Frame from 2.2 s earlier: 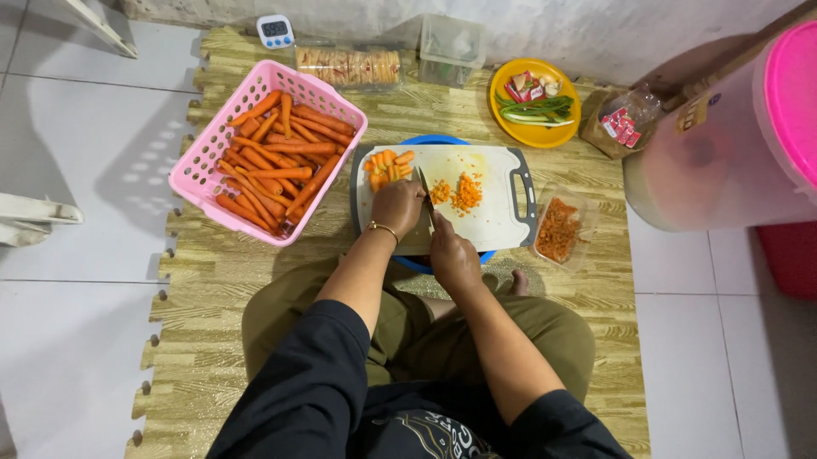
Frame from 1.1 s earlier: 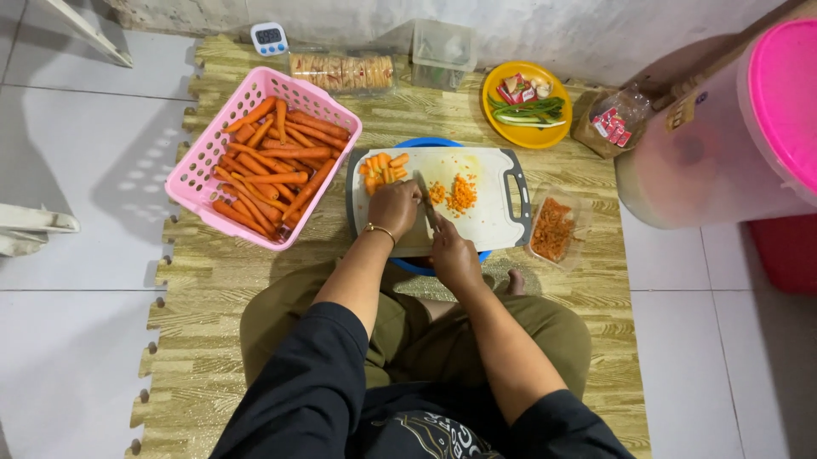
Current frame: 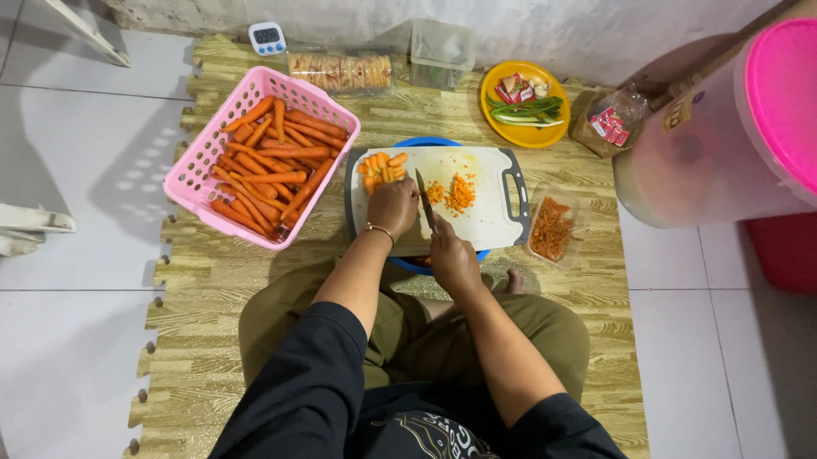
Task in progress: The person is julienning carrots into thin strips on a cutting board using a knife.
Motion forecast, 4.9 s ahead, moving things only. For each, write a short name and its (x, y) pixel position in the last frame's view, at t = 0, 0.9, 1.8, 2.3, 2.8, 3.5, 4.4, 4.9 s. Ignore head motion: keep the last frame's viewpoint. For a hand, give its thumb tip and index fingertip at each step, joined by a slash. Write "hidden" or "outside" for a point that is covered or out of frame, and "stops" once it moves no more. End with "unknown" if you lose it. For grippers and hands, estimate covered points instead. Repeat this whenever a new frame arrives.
kitchen knife with white handle: (425, 204) (428, 203) (439, 208) (475, 196) (482, 197) (480, 190) (494, 195) (462, 188)
left hand: (415, 200)/(415, 198) (414, 198)/(415, 197) (425, 194)/(427, 191) (439, 184)/(449, 162) (451, 201)/(485, 177) (435, 205)/(483, 176) (439, 184)/(448, 168) (388, 168)/(388, 162)
right hand: (435, 238)/(433, 217) (434, 244)/(438, 217) (443, 232)/(443, 214) (488, 218)/(487, 199) (499, 215)/(492, 204) (484, 221)/(491, 204) (507, 224)/(514, 213) (469, 213)/(471, 200)

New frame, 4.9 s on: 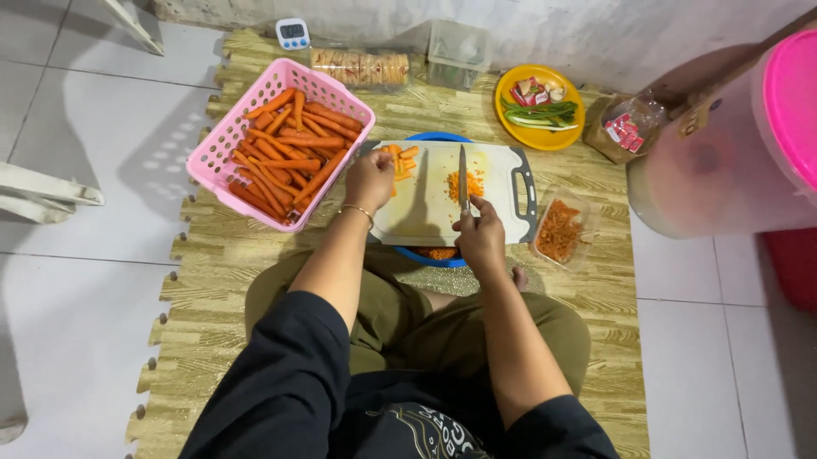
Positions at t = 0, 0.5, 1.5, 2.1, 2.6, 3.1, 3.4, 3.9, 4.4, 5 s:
kitchen knife with white handle: (463, 189) (453, 186) (448, 182) (444, 162) (451, 156) (451, 152) (450, 148) (454, 150) (460, 156) (460, 157)
left hand: (393, 168)/(394, 162) (418, 190)/(414, 161) (410, 173)/(410, 164) (418, 185)/(423, 181) (395, 167)/(390, 159) (398, 156)/(398, 157) (411, 166)/(414, 168) (406, 160)/(406, 172) (396, 176)/(394, 168) (402, 157)/(405, 153)
right hand: (469, 214)/(473, 201) (457, 214)/(459, 202) (451, 213)/(453, 198) (426, 184)/(427, 190) (432, 188)/(436, 185) (430, 185)/(433, 183) (429, 183)/(430, 178) (433, 183)/(433, 184) (437, 182)/(438, 183) (434, 182)/(438, 179)

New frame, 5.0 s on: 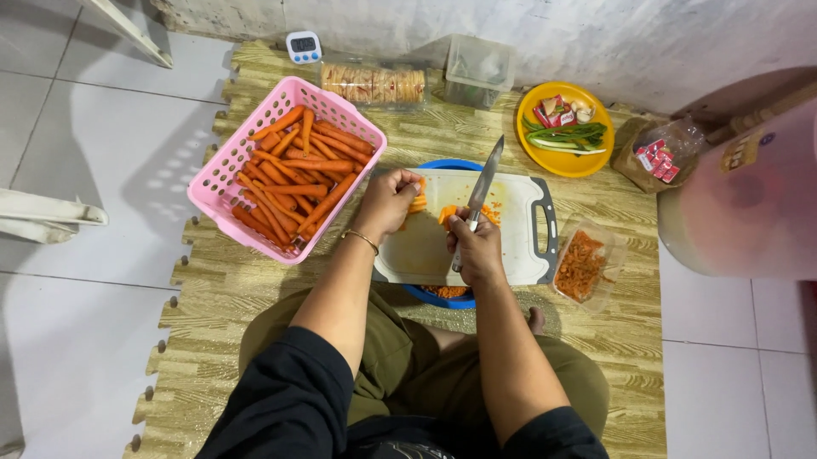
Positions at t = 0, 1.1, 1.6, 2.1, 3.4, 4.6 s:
kitchen knife with white handle: (480, 191) (480, 190) (483, 188) (488, 193) (457, 249) (448, 240)
small stack of carrot slices: (449, 214) (448, 215) (448, 214) (450, 211) (434, 228) (433, 224)
left hand: (418, 190)/(422, 185) (419, 195)/(418, 190) (429, 200)/(431, 193) (446, 223)/(447, 215) (427, 243)/(424, 216) (434, 243)/(435, 214)
right hand: (452, 216)/(456, 213) (451, 218)/(454, 214) (451, 217)/(455, 211) (453, 217)/(456, 213) (454, 285)/(466, 254) (449, 279)/(451, 251)

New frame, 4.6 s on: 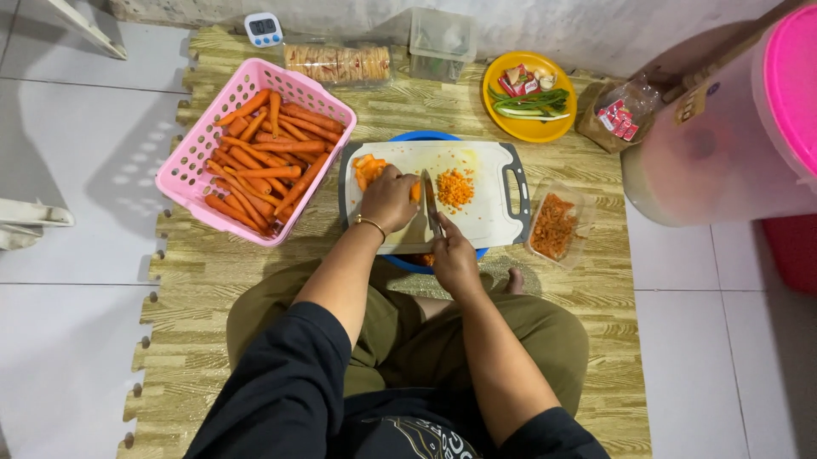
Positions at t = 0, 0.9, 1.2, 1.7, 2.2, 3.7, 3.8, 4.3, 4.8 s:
left hand: (417, 208)/(416, 180) (419, 206)/(414, 184) (420, 202)/(419, 181) (411, 199)/(412, 187) (404, 194)/(403, 187) (411, 194)/(411, 172) stops

